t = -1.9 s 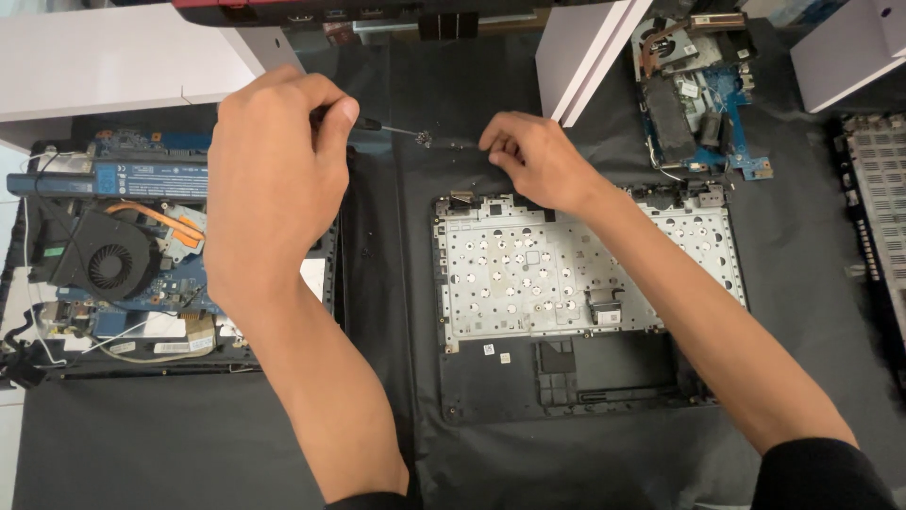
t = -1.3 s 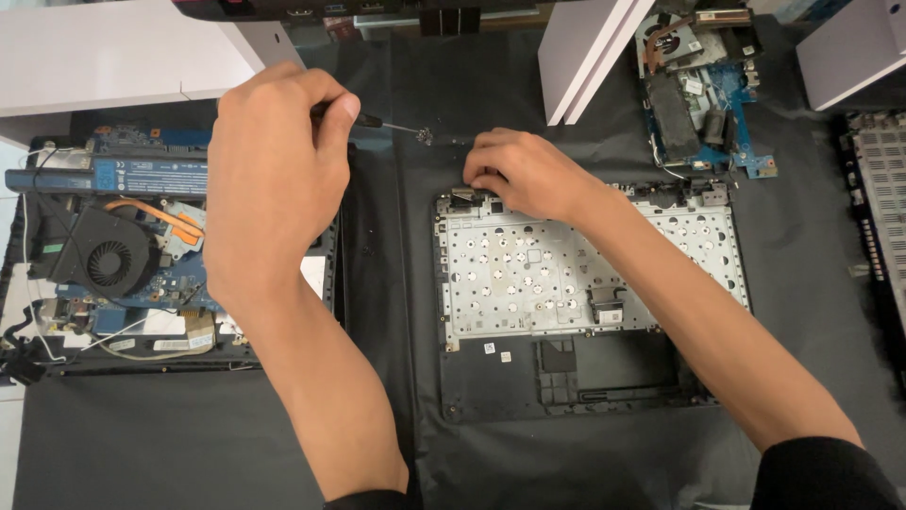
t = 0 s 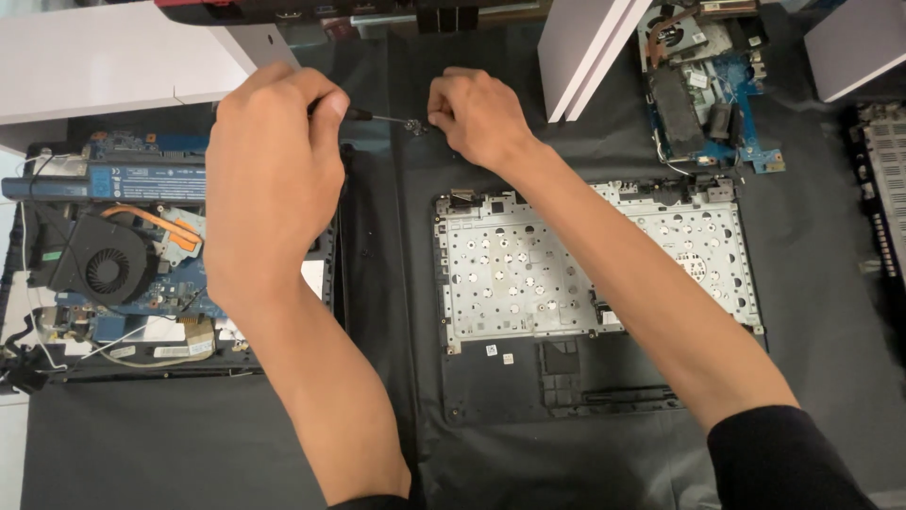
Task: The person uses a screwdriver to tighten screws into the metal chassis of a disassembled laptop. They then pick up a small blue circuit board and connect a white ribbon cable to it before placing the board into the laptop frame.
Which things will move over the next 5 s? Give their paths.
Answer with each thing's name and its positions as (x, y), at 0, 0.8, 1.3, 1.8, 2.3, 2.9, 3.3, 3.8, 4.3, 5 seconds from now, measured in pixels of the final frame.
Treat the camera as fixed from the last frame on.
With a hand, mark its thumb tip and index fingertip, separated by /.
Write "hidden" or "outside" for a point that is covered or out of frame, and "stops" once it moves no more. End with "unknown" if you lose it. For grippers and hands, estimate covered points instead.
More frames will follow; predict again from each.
black-handled precision screwdriver: (362, 115) (358, 118) (377, 136) (444, 185) (439, 189) (440, 195) (439, 208) (378, 190) (387, 188) (424, 188)
tiny screw: hidden hidden hidden (523, 215) (516, 220) (511, 227) (494, 240) (432, 209) (436, 209) hidden
left hand: (332, 98)/(331, 102) (328, 102)/(326, 102) (343, 114)/(337, 117) (420, 160)/(414, 159) (415, 165)/(408, 167) (417, 172)/(414, 169) (427, 202)/(416, 194) (365, 176)/(354, 170) (372, 173)/(359, 167) (422, 136)/(386, 101)
right hand: (437, 117)/(442, 114) (453, 118)/(458, 113) (495, 157)/(499, 175) (540, 207)/(529, 217) (525, 224)/(520, 222) (512, 241)/(522, 230) (497, 252)/(505, 242) (494, 256)/(492, 219) (493, 253)/(491, 224) (496, 245)/(491, 225)

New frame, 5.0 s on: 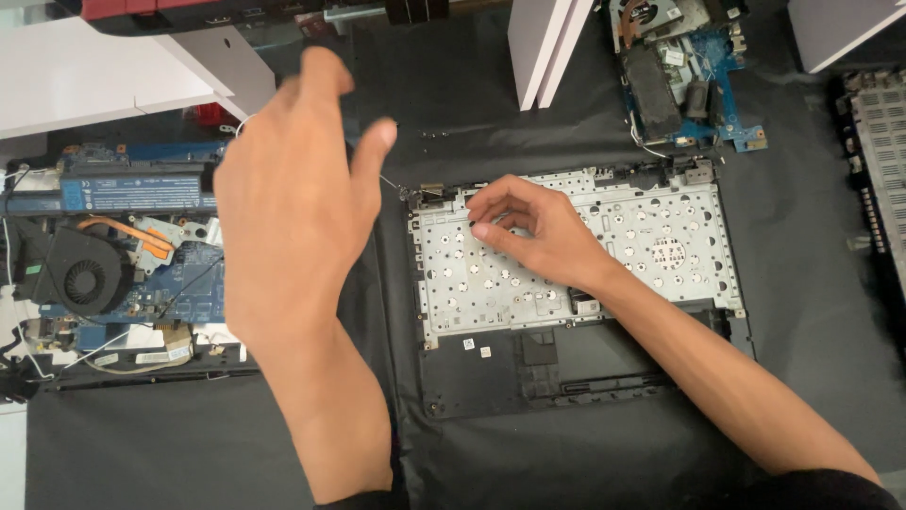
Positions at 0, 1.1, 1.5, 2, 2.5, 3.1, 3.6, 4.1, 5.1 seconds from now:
black-handled precision screwdriver: (385, 180) (395, 186) (384, 183) (390, 185) (351, 173) (381, 196) (318, 170) (331, 162) (336, 163)
left hand: (378, 126)/(334, 92) (375, 120)/(358, 115) (356, 141)/(352, 91) (376, 163)/(370, 93) (329, 162)/(322, 126) (357, 178)/(354, 176) (287, 154)/(281, 154) (302, 145)/(297, 146) (311, 145)/(305, 144)
right hand: (476, 233)/(471, 212) (478, 229)/(473, 215) (478, 230)/(473, 213) (478, 231)/(473, 215) (481, 230)/(476, 214) (463, 224)/(455, 208) (444, 132)/(436, 124) (471, 145)/(458, 133) (455, 148)/(458, 144)

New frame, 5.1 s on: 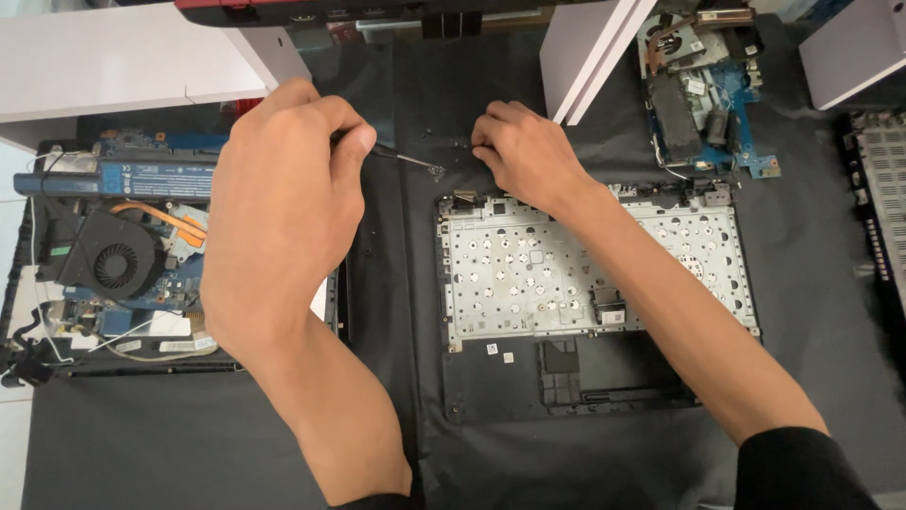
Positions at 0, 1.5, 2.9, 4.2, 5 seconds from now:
black-handled precision screwdriver: (385, 152) (431, 181) (430, 186) (390, 173) (427, 186)
tiny screw: hidden (506, 209) (497, 215) (440, 198) (448, 200)
left hand: (365, 132)/(357, 132) (412, 159)/(404, 158) (410, 162)/(402, 164) (376, 142)/(356, 141) (400, 149)/(408, 99)
right hand: (482, 151)/(486, 148) (515, 200)/(508, 216) (503, 221)/(504, 221) (508, 214)/(489, 183) (507, 208)/(485, 195)

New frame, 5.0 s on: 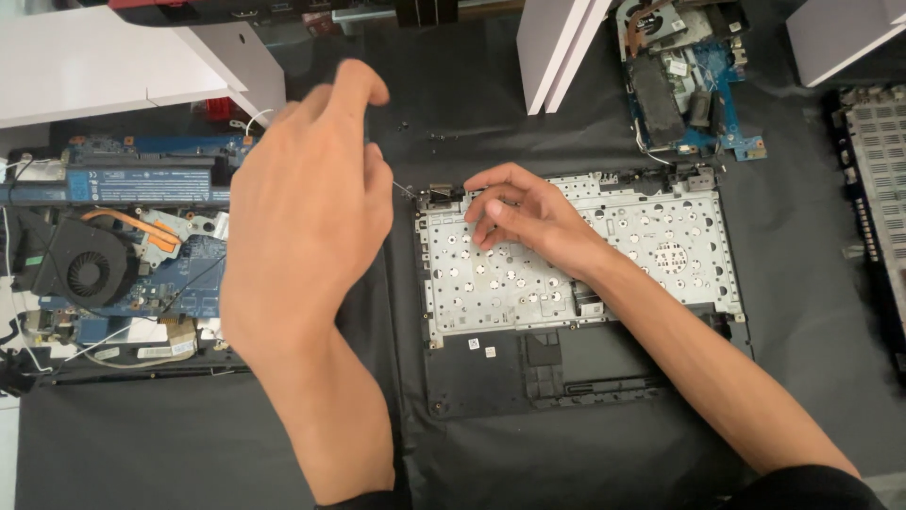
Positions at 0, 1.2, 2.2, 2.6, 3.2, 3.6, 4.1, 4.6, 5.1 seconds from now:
black-handled precision screwdriver: (398, 186) (398, 180) (348, 158) (349, 157) (442, 209) (481, 231) (474, 231) (360, 189) (377, 179)
tiny screw: hidden hidden hidden hidden (540, 241) (543, 262) (531, 267) (417, 205) (427, 206)
left hand: (369, 149)/(371, 98) (378, 166)/(367, 158) (321, 146)/(308, 142) (324, 145)/(314, 141) (420, 196)/(409, 187) (459, 220)/(449, 207) (456, 218)/(444, 202) (344, 166)/(323, 169) (368, 171)/(363, 162)
right hand: (489, 203)/(468, 190) (475, 212)/(468, 192) (473, 150)/(465, 137) (464, 149)/(465, 143) (541, 242)/(537, 256) (551, 262)/(543, 270) (540, 265)/(533, 270) (537, 265)/(520, 233) (529, 267)/(512, 237)

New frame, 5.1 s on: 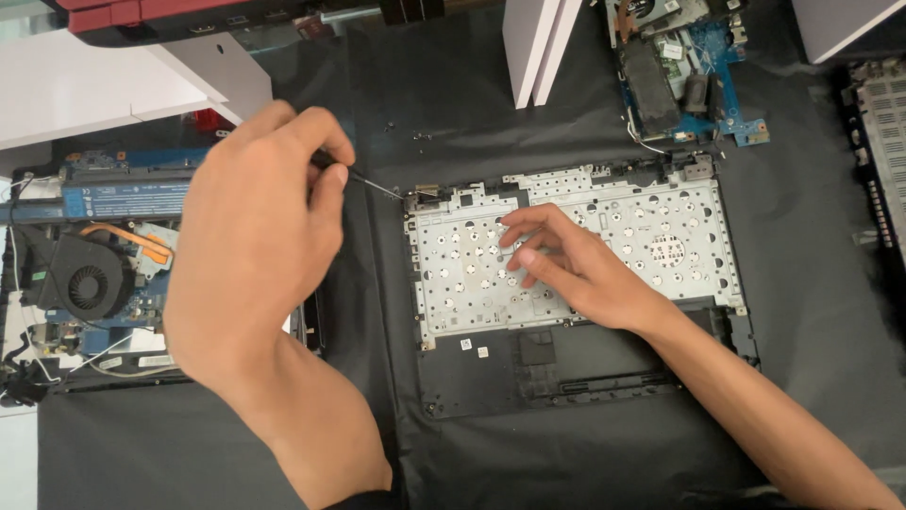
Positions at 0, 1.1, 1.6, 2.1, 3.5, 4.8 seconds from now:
black-handled precision screwdriver: (354, 174) (381, 188) (381, 194) (323, 184) (280, 147) (279, 150)
left hand: (344, 166)/(338, 157) (369, 133)/(318, 104) (370, 166)/(318, 150) (297, 181)/(290, 174) (250, 134)/(236, 136) (248, 135)/(237, 138)
right hand: (522, 256)/(505, 226) (521, 259)/(504, 235) (522, 260)/(503, 240) (502, 244)/(497, 214) (435, 134)/(424, 122) (429, 144)/(428, 138)

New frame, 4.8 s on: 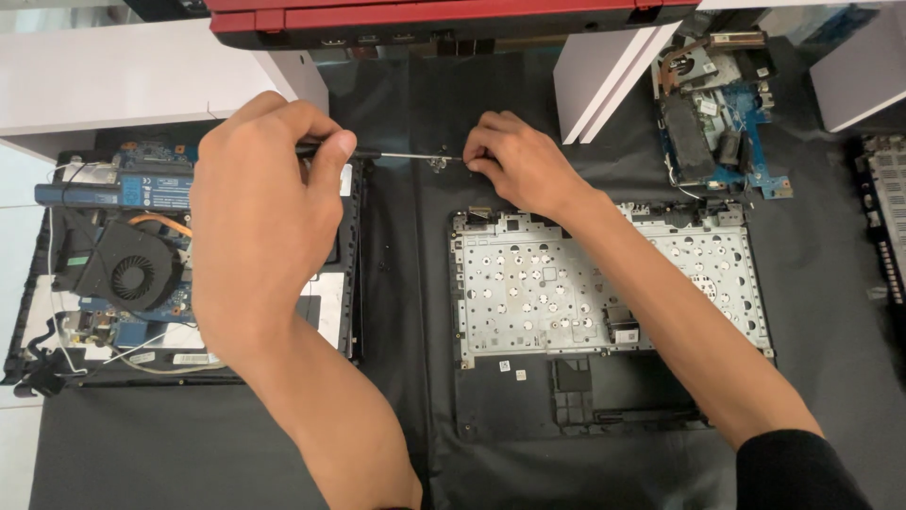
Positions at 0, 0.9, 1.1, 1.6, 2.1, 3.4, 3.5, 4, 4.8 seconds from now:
black-handled precision screwdriver: (368, 153) (453, 218) (460, 214) (468, 217) (468, 224) (427, 196) (433, 197) (437, 201) (425, 208)
tiny screw: hidden (524, 254) (527, 251) (523, 253) (520, 256) (458, 217) stops
left hand: (345, 136)/(332, 138) (443, 194)/(423, 196) (451, 193)/(430, 194) (457, 202)/(445, 199) (464, 208)/(440, 198) (415, 179)/(405, 174) (418, 183)/(411, 166) (424, 179)/(430, 162) (411, 174)/(390, 169)
right hand: (476, 165)/(476, 159) (530, 261)/(537, 245) (534, 258)/(541, 244) (528, 263)/(536, 248) (524, 272)/(526, 241) (527, 254)/(523, 225) (527, 252)/(523, 226) (529, 248)/(524, 226) (533, 245)/(526, 227)

